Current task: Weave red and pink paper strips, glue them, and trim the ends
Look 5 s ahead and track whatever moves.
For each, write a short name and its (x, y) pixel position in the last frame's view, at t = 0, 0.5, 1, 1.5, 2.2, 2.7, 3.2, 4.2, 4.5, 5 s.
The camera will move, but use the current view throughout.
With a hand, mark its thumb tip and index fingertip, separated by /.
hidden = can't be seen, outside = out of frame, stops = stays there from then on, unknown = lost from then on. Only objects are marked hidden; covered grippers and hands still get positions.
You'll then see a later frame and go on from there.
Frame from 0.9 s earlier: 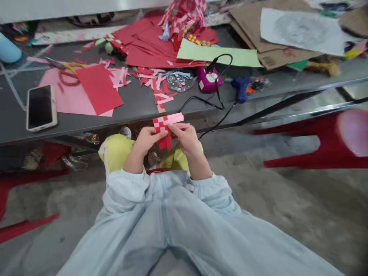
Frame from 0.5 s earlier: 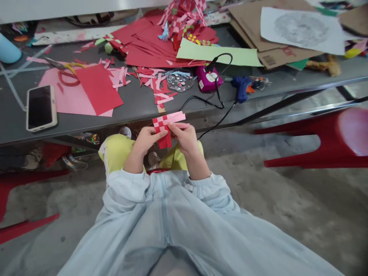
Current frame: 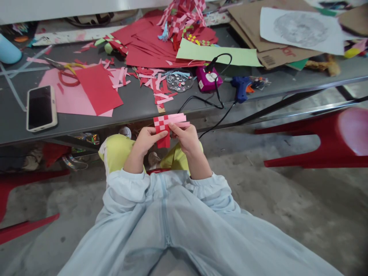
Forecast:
red and pink woven paper strips: (167, 126) (167, 126) (173, 122) (173, 124) (175, 123) (173, 122) (173, 123) (169, 125) stops
left hand: (170, 133)/(168, 133) (170, 134)/(169, 133) (168, 129)/(165, 131) (164, 129)/(165, 129) (162, 128)/(165, 129) (163, 127)/(164, 131) (163, 127)/(163, 131) (170, 131)/(171, 132) stops
right hand: (169, 123)/(170, 130) (165, 126)/(166, 130) (168, 126)/(166, 127) (164, 133)/(165, 132) (163, 135)/(164, 135) (162, 134)/(165, 136) (161, 137)/(165, 137) (175, 120)/(174, 127) stops

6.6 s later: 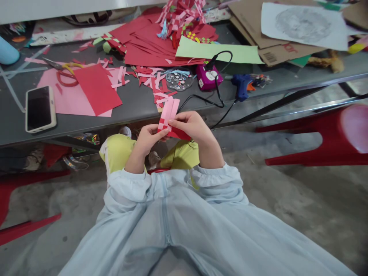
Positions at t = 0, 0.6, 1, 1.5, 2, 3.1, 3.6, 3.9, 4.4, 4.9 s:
red and pink woven paper strips: (169, 122) (168, 122) (169, 123) (173, 124) (173, 126) (173, 127) (175, 127) (175, 127) (174, 127) (171, 126)
left hand: (171, 131)/(168, 132) (169, 128)/(166, 130) (170, 129)/(167, 130) (173, 133)/(170, 134) (166, 128)/(160, 124) (169, 127)/(162, 128) (173, 136)/(162, 128) (173, 136)/(163, 128) (170, 130)/(163, 126) (170, 131)/(167, 130)

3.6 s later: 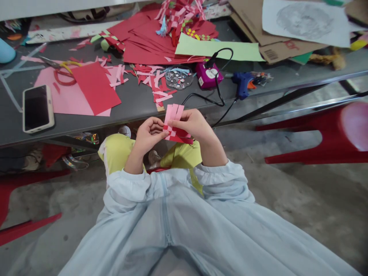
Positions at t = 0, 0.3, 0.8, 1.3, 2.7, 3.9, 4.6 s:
red and pink woven paper strips: (175, 126) (175, 127) (174, 126) (170, 125) (121, 72) (121, 75) (133, 105)
left hand: (173, 135)/(162, 127) (173, 135)/(162, 128) (170, 129)/(163, 126) (170, 131)/(167, 130) (126, 73)/(119, 86) (127, 79)/(123, 90) (130, 111)/(129, 108)
right hand: (166, 124)/(169, 126) (166, 123)/(169, 126) (166, 123)/(172, 128) (167, 124)/(171, 128) (128, 73)/(133, 79) (130, 80)/(135, 83) (140, 106)/(143, 104)

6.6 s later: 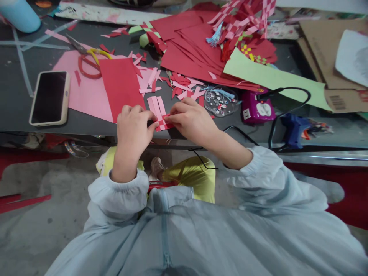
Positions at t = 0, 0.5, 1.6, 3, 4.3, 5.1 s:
red and pink woven paper strips: (160, 117) (160, 117) (157, 120) (153, 119) (161, 116) (161, 116)
left hand: (157, 123)/(155, 121) (156, 125)/(155, 122) (157, 136)/(159, 131) (154, 142)/(157, 128) (151, 136)/(160, 131) (151, 135)/(159, 131)
right hand: (171, 119)/(166, 125) (169, 123)/(167, 126) (173, 133)/(161, 135) (167, 133)/(159, 131) (180, 127)/(169, 134) (178, 129)/(170, 134)

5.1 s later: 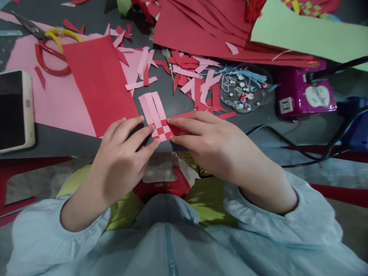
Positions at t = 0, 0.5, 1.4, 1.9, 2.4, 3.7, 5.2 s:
left hand: (147, 150)/(159, 143) (147, 152)/(161, 144) (156, 145)/(157, 142) (158, 143)/(159, 140) (155, 144)/(155, 143) (159, 156)/(162, 140) (160, 151)/(158, 140)
right hand: (184, 139)/(174, 144) (184, 139)/(170, 142) (181, 134)/(170, 137) (176, 136)/(172, 141) unknown

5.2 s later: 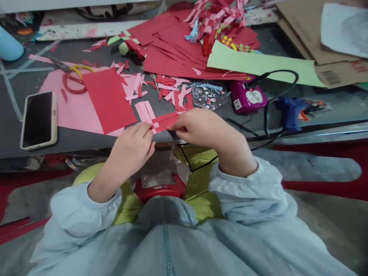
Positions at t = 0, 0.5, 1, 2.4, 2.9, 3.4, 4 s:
blue hot glue gun: (292, 112) (292, 112) (292, 112) outside (219, 69) (217, 84) (216, 91)
left hand: (153, 142)/(151, 135) (150, 133)/(149, 134) (152, 128)/(149, 128) (155, 127)/(151, 126) (147, 143)/(154, 136) (153, 149)/(157, 139) (154, 148)/(158, 134)
right hand: (178, 129)/(174, 134) (184, 126)/(174, 128) (328, 100)/(321, 100) (339, 35)/(287, 51) (225, 66)/(186, 100) (209, 96)/(203, 124) (211, 106)/(207, 128)

